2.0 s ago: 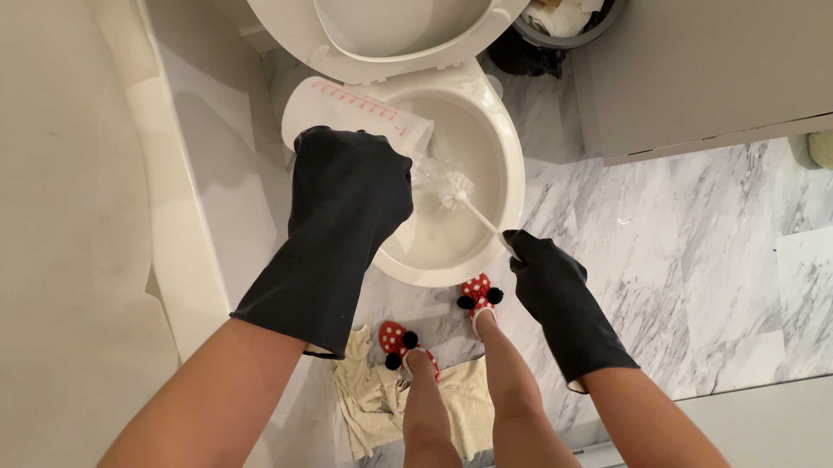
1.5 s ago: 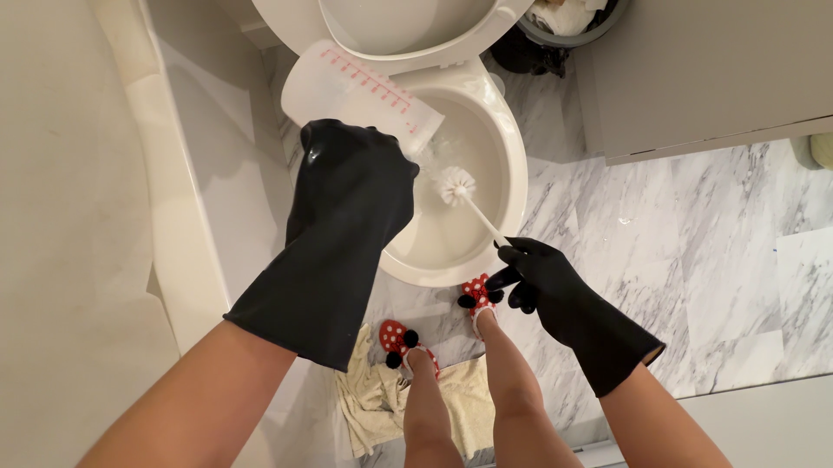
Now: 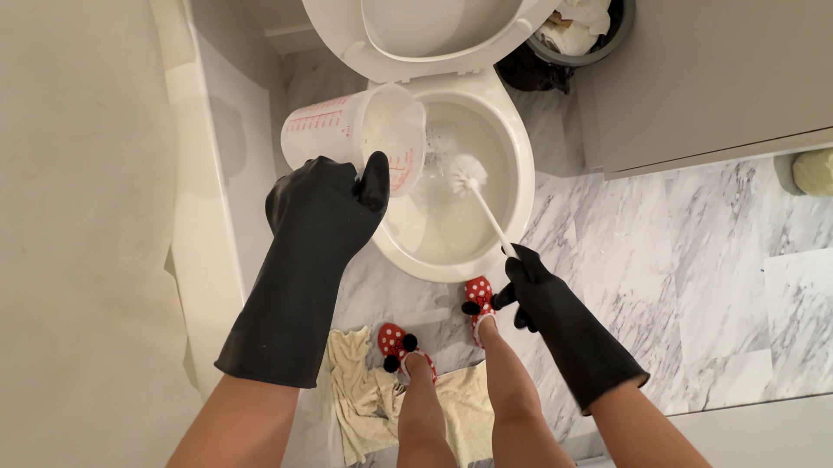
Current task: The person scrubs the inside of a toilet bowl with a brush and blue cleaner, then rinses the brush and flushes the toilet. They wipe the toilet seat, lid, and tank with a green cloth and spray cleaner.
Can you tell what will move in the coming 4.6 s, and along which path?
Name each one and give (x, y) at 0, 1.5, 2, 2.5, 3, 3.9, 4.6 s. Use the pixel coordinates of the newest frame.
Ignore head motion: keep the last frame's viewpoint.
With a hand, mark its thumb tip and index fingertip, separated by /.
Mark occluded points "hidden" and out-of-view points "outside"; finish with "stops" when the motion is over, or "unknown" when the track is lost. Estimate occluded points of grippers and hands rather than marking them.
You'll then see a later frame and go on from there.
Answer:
clear plastic measuring jug: (354, 137) (356, 145) (362, 132) (374, 133) (377, 123) (409, 108) (421, 128)
white toilet brush: (484, 204) (484, 215) (483, 205) (487, 185) (487, 172) (511, 80) (502, 44)
left hand: (379, 160)/(350, 204) (373, 166)/(347, 210) (375, 151)/(368, 202) (372, 153)/(389, 198) (374, 142)/(394, 185) (409, 127)/(428, 157) (435, 144)/(441, 151)
right hand: (512, 268)/(511, 254) (523, 268)/(517, 245) (532, 262)/(522, 234) (537, 228)/(526, 213) (539, 214)/(529, 202) (533, 110)/(526, 113) (506, 49)/(503, 32)

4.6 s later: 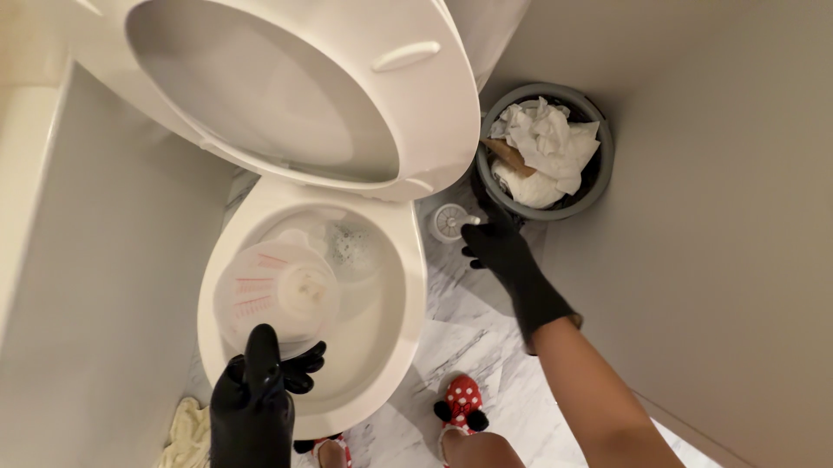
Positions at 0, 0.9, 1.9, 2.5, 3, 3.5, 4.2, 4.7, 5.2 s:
clear plastic measuring jug: (277, 294) (242, 278) (290, 346) hidden hidden hidden hidden hidden hidden
left hand: (270, 339)/(292, 335) (234, 317)/(253, 311) (271, 415)/(313, 430) unknown
right hand: (467, 228)/(477, 202) (433, 93)/(440, 72) (454, 358)/(428, 330) unknown

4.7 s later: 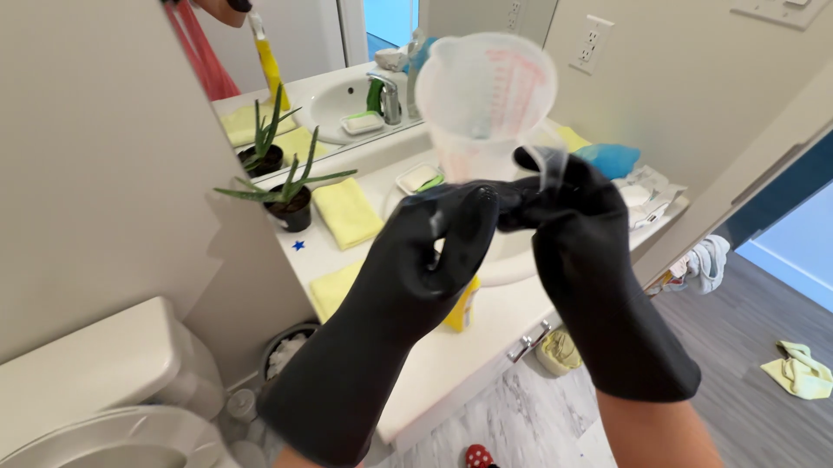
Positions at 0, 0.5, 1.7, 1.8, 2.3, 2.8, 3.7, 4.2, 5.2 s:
clear plastic measuring jug: (484, 104) (559, 99) (516, 99) stops
left hand: (486, 210)/(500, 202) (433, 161)/(445, 158) (326, 247)/(361, 233) (296, 288)/(336, 268) outside outside outside outside outside
right hand: (533, 208)/(538, 153) (567, 128)/(566, 112) (591, 146)/(578, 144) (592, 165)/(580, 154) outside/(260, 403) outside outside outside outside

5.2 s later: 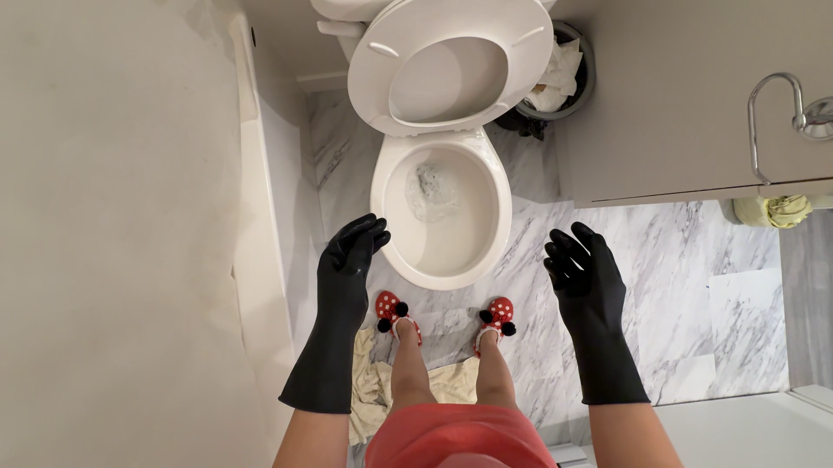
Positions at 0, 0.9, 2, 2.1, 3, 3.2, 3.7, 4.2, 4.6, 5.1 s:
left hand: (367, 237)/(371, 218) (419, 221)/(429, 200) outside outside unknown
right hand: (593, 238)/(578, 226) (666, 253)/(644, 223) outside outside outside outside outside outside outside outside

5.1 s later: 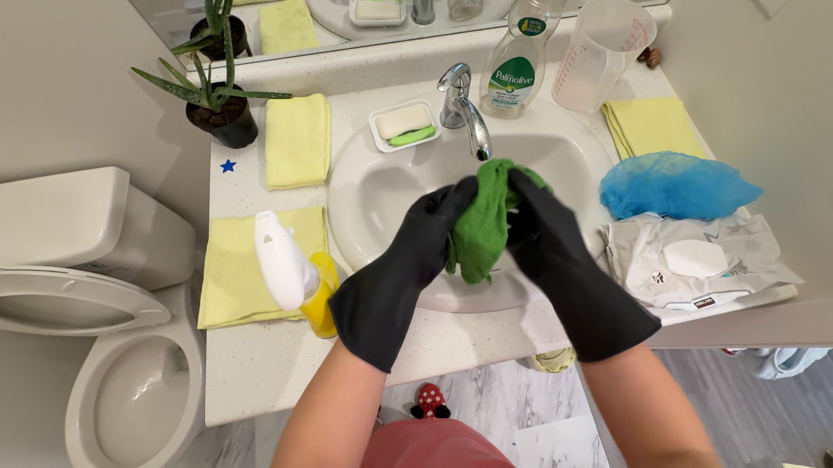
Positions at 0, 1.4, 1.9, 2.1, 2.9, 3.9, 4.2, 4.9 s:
green cloth: (485, 217) (500, 217) (526, 213) (523, 221) (560, 209) (499, 293) (503, 296) (501, 265)
left hand: (466, 183)/(483, 191) (429, 162)/(444, 162) (470, 198)/(487, 186) (459, 178)/(470, 167) (455, 178)/(461, 109) (435, 256)/(450, 236) (449, 268)/(470, 242) (443, 254)/(461, 221)
right hand: (531, 175)/(502, 172) (541, 162)/(518, 143) (565, 151)/(550, 142) (574, 157)/(565, 142) (662, 225)/(652, 135) (591, 273)/(559, 238) (591, 255)/(553, 223) (571, 244)/(547, 228)

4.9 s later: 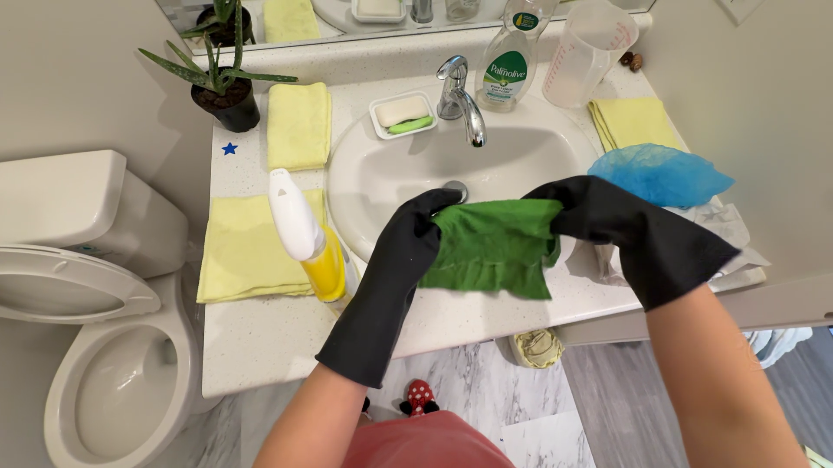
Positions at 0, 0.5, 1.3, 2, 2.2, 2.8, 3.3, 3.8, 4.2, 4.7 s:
green cloth: (492, 246) (490, 221) (524, 227) (379, 371) (268, 403) (95, 350) outside outside outside outside
yellow Lysol spray bottle: (312, 242) (312, 242) (312, 242) (312, 242) (312, 242) (269, 315) (171, 417) (109, 412) (76, 278) outside
left hand: (436, 232)/(454, 201) (481, 203)/(487, 177) (439, 179)/(452, 147) (339, 292)/(403, 256) (211, 329)/(272, 281) outside/(13, 281) outside outside outside outside
right hand: (559, 229)/(536, 213) (505, 225)/(491, 172) (532, 215)/(515, 171) (437, 231)/(419, 124) (324, 271)/(328, 159) (237, 297)/(217, 250) (115, 393)/(99, 357) (70, 388)/(56, 364) (27, 263)/(32, 253) outside

